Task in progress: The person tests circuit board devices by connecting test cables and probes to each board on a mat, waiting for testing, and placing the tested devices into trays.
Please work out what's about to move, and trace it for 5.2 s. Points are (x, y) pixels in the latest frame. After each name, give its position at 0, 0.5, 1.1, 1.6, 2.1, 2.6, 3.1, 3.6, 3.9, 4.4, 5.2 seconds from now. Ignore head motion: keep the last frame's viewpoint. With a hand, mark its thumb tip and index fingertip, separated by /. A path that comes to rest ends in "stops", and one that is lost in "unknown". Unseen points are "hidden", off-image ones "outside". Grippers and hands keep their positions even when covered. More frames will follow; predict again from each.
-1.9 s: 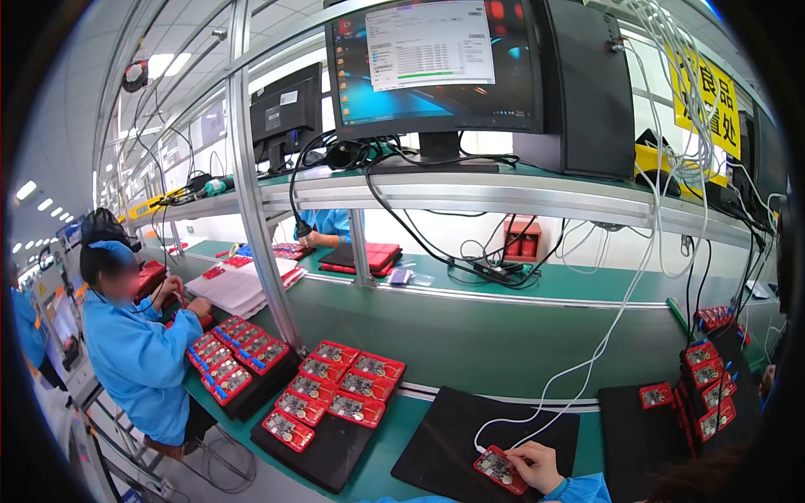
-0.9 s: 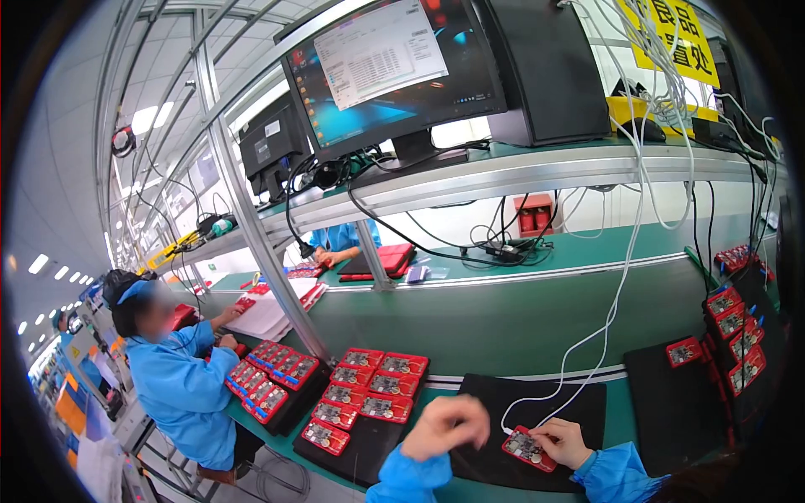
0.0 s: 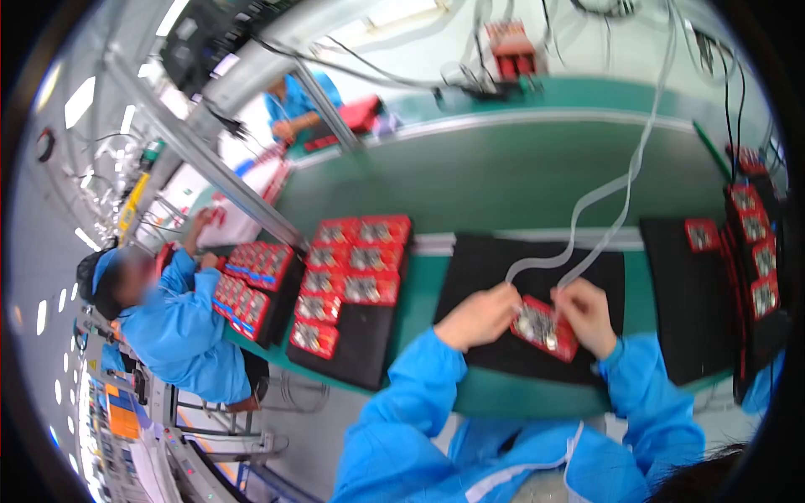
red-cased circuit board: (543, 328) (550, 330) (559, 339) (371, 327) (356, 314) stops
red-cased circuit board: (702, 235) (702, 235) (702, 235) (702, 235) (702, 235) (702, 235) (708, 238) (596, 321) (555, 328) (556, 329) (549, 319)
white USB cable: (575, 220) (563, 225) (587, 203) stops
white test probe cable: (619, 224) (631, 216) (650, 200) (644, 205) (645, 199) (634, 215) (642, 205) (663, 192) (637, 197) (623, 213) (603, 232)
left hand: (514, 314)/(517, 307) (513, 328)/(519, 318) (539, 360)/(559, 317) (361, 343)/(375, 307) (398, 317)/(392, 284) (673, 321)/(695, 292) (699, 256)/(704, 223) (575, 340)/(606, 299) (540, 330)/(567, 294) (556, 310)/(556, 293) (541, 312)/(543, 303)
right hand: (557, 299)/(556, 302) (567, 284)/(560, 279) (595, 265)/(588, 258) (592, 268)/(585, 261) (593, 269)/(585, 263) (580, 283)/(577, 268) (611, 280)/(599, 266) (618, 247)/(612, 243) (590, 270)/(585, 266) (562, 304)/(559, 297) (555, 311)/(558, 308)

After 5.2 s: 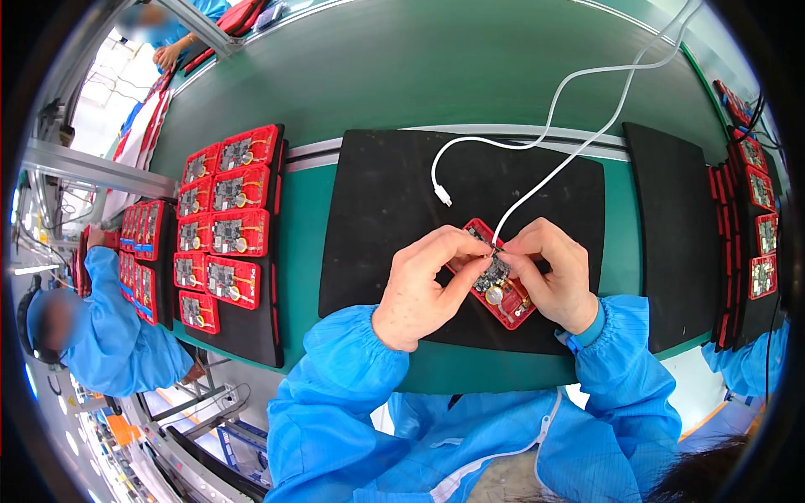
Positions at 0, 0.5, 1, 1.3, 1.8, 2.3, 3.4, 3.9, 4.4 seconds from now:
white test probe cable: (591, 138) (582, 144) (580, 147) (579, 146) (581, 156) stops

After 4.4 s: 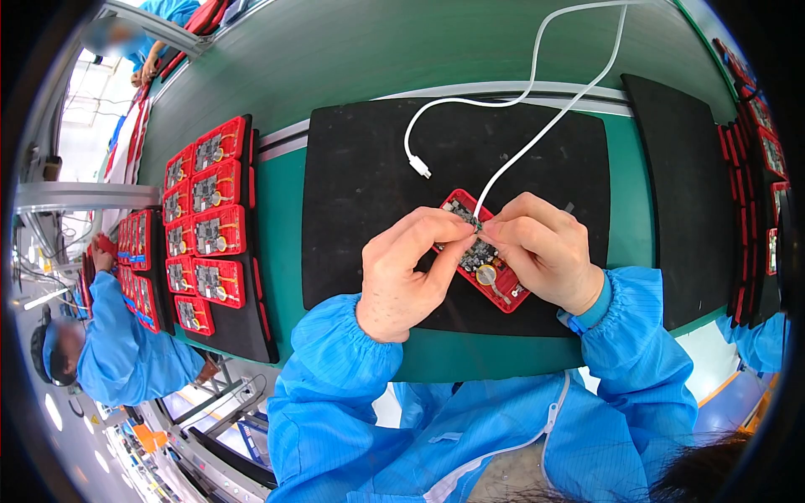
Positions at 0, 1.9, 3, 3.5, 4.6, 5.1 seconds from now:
white test probe cable: (569, 107) (565, 109) (558, 104) (571, 116) (558, 119) (557, 120)
right hand: (493, 236)/(494, 234) (493, 235)/(494, 235) (493, 235)/(492, 232) (490, 243)/(489, 236) (493, 254)/(478, 240) (493, 248)/(477, 237)

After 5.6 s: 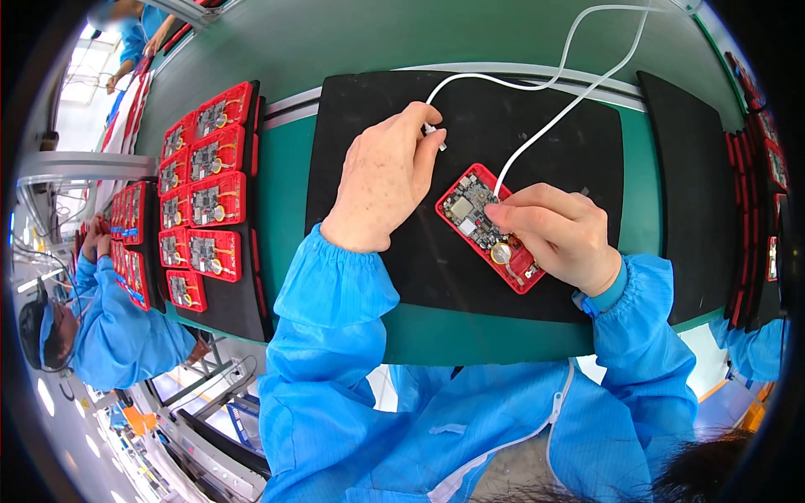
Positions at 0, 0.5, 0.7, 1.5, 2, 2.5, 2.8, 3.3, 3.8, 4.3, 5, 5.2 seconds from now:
red-cased circuit board: (492, 229) (490, 230) (489, 230) (495, 232) (496, 236) (499, 256) (498, 257) (495, 255) (495, 246) (492, 251) stops
white USB cable: (560, 69) (571, 74) (569, 70) (575, 69) (584, 40) (589, 30) stops
white test probe cable: (581, 97) (588, 93) (590, 90) (605, 83) (639, 68) (671, 65) (671, 62) (670, 64) (664, 57) (668, 58) (678, 59) (675, 56)
left hand: (437, 132)/(433, 128) (446, 153)/(440, 155) (446, 155)/(440, 156) (452, 192)/(446, 174) (455, 191)/(449, 167) (385, 131)/(370, 97) (357, 119)/(349, 100) (359, 122)/(350, 105) (361, 118)/(349, 100) (365, 120)/(347, 100) stops
right hand: (510, 223)/(490, 213) (509, 221)/(495, 210) (510, 220)/(496, 209) (510, 220)/(498, 211) (514, 224)/(501, 216) (517, 225)/(503, 225) (515, 225)/(504, 226) (515, 224)/(504, 225) (515, 213)/(507, 217) (512, 220)/(505, 223) stops

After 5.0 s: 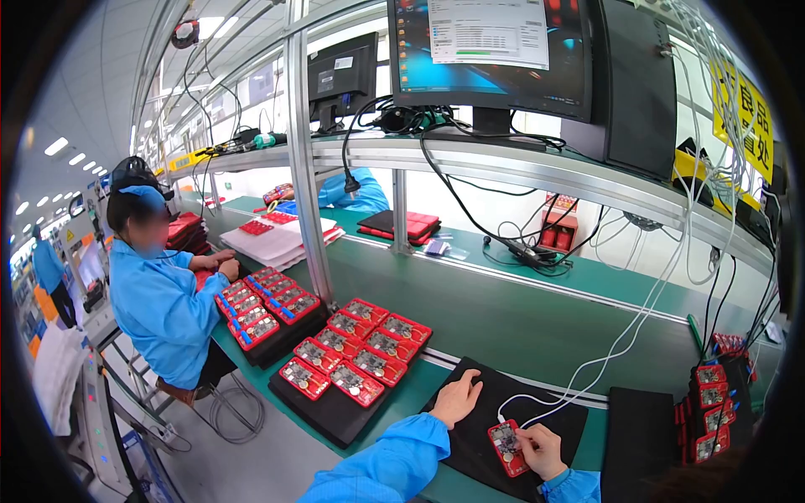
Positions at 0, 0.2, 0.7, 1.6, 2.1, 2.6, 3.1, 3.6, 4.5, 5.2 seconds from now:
red-cased circuit board: (509, 448) (509, 448) (509, 447) (510, 447) (511, 446) (525, 450) (518, 447) (518, 447) (482, 441) hidden
white USB cable: (579, 370) (579, 370) (579, 370) (579, 370) (579, 370) (579, 370) (579, 370) (579, 370) (529, 343) hidden
white test probe cable: (601, 373) (601, 373) (601, 373) (600, 374) (595, 380) (586, 390) (598, 382) (599, 382) (597, 381) hidden
left hand: (480, 384)/(476, 373) (480, 384)/(476, 373) (480, 384)/(476, 373) (481, 385)/(476, 373) (480, 385)/(476, 373) (472, 385)/(471, 371) (480, 387)/(476, 374) (473, 397)/(473, 386) (446, 405)/(451, 403) unknown
right hand: (521, 436)/(518, 435) (521, 436)/(518, 435) (522, 437)/(517, 434) (522, 437)/(518, 434) (518, 440)/(516, 432) (518, 442)/(517, 434) (520, 441)/(517, 434) (526, 435)/(524, 432) (532, 421)/(531, 420) unknown

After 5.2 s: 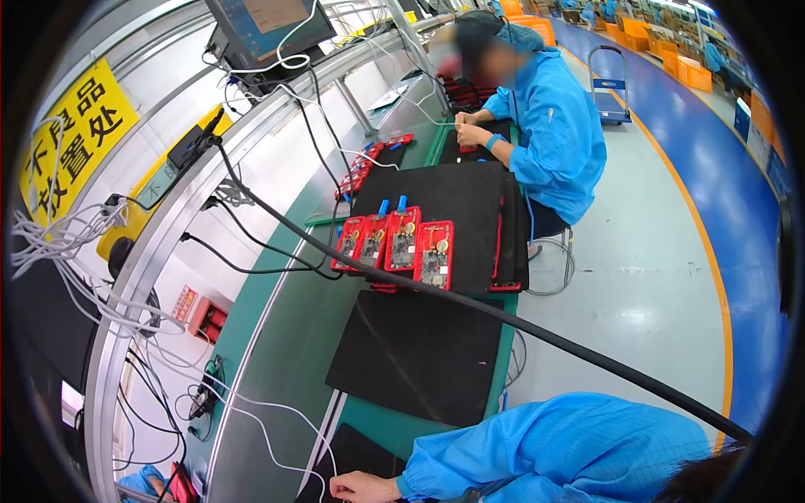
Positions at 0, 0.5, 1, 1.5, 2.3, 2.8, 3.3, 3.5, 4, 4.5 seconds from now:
white USB cable: hidden hidden (266, 471) (283, 442) stops
white test probe cable: hidden hidden (307, 410) (292, 402) (287, 396) (286, 405) (298, 402) (298, 399) (301, 401) (234, 353)
black foam tray sheet: (418, 355) (418, 355) (418, 355) (418, 355) (418, 355) (418, 355) (418, 355) (413, 357) (415, 352) (368, 474)

